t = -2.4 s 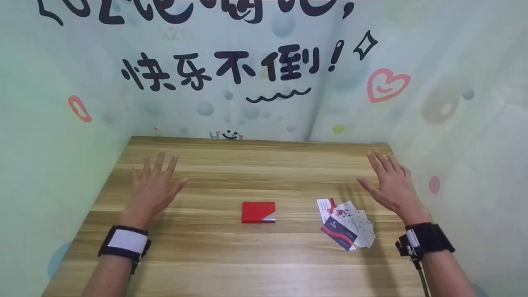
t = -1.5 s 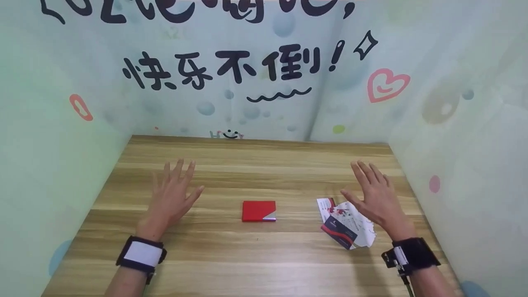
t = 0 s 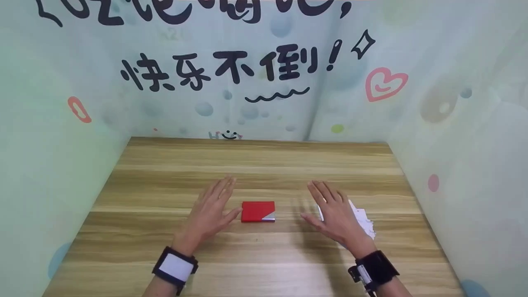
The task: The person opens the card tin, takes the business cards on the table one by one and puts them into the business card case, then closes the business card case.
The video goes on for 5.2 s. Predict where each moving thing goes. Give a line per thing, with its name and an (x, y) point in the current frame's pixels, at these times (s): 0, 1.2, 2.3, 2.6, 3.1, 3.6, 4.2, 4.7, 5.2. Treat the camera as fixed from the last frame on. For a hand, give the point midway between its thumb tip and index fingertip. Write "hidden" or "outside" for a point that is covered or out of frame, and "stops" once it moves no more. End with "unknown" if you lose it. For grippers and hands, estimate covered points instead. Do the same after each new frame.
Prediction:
left hand: (237, 189) (263, 213) (257, 209) (257, 207) (257, 196) (246, 184) (250, 189) (249, 193) (248, 193)
right hand: (305, 193) (270, 210) (269, 219) stops

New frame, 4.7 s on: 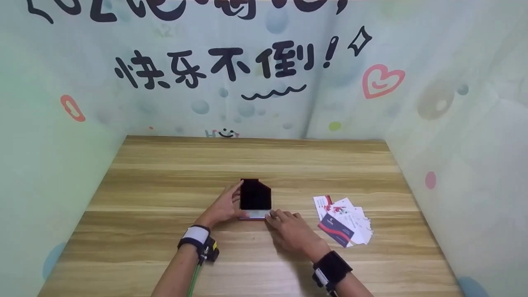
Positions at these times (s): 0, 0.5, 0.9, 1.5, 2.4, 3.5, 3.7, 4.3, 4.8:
navy business card with red stripe: (336, 230) (336, 230) (336, 230) (336, 230) (336, 230) (329, 227) (330, 228) (326, 229) (321, 223)
right hand: (267, 218) (267, 219) (268, 217) (287, 220) (318, 225) (331, 222) (333, 222) (332, 224) (326, 218)

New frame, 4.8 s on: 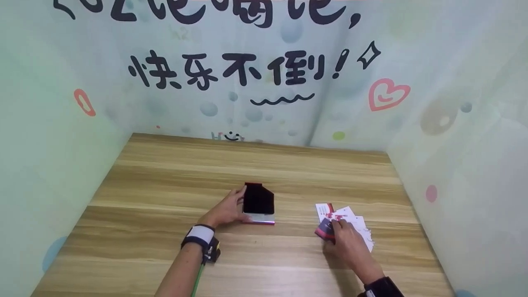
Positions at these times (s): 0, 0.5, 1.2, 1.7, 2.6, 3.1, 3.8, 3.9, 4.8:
navy business card with red stripe: (327, 229) (310, 212) (284, 200) (265, 194) (251, 200) (250, 201) (251, 205) (250, 206) (250, 210)
right hand: (328, 225) (313, 209) (286, 195) (268, 189) (256, 196) (255, 197) (256, 205) (256, 206) (257, 212)

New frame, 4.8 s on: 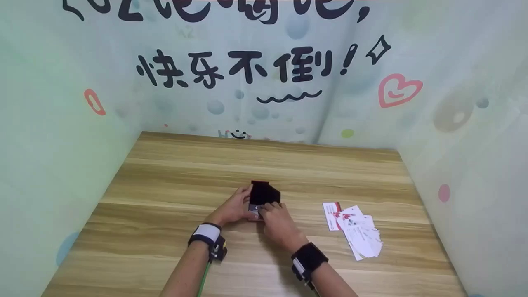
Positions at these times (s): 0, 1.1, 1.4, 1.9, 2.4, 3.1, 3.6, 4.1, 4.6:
white business card: (362, 242) (362, 242) (362, 242) (362, 242) (362, 242) (362, 239) (357, 239) (353, 238) (342, 234)
right hand: (263, 211) (285, 219) (297, 225) (322, 229) (349, 234) (364, 241) (364, 244) (362, 240) (353, 233)

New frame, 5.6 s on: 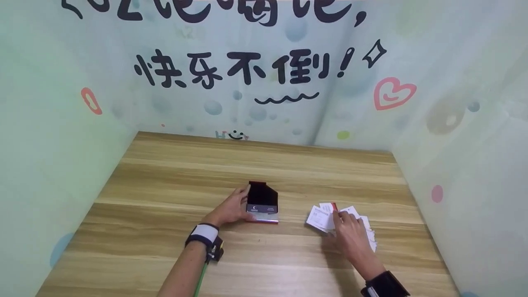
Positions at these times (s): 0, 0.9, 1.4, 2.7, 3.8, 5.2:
white business card: (322, 219) (300, 208) (285, 203) (261, 197) (258, 200) (259, 203)
right hand: (331, 216) (310, 201) (295, 196) (271, 192) (267, 197) (269, 201)

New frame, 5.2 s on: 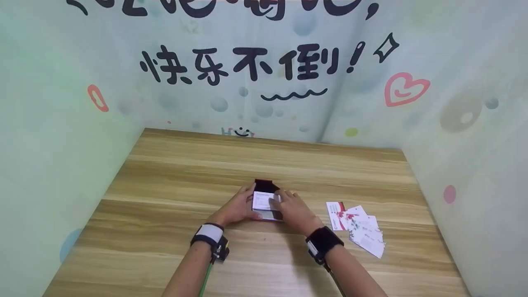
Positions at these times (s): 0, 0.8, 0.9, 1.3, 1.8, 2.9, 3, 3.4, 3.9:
right hand: (275, 199) (274, 204) (274, 205) (274, 206) (274, 211) (290, 212) (294, 212) (312, 213) (331, 222)

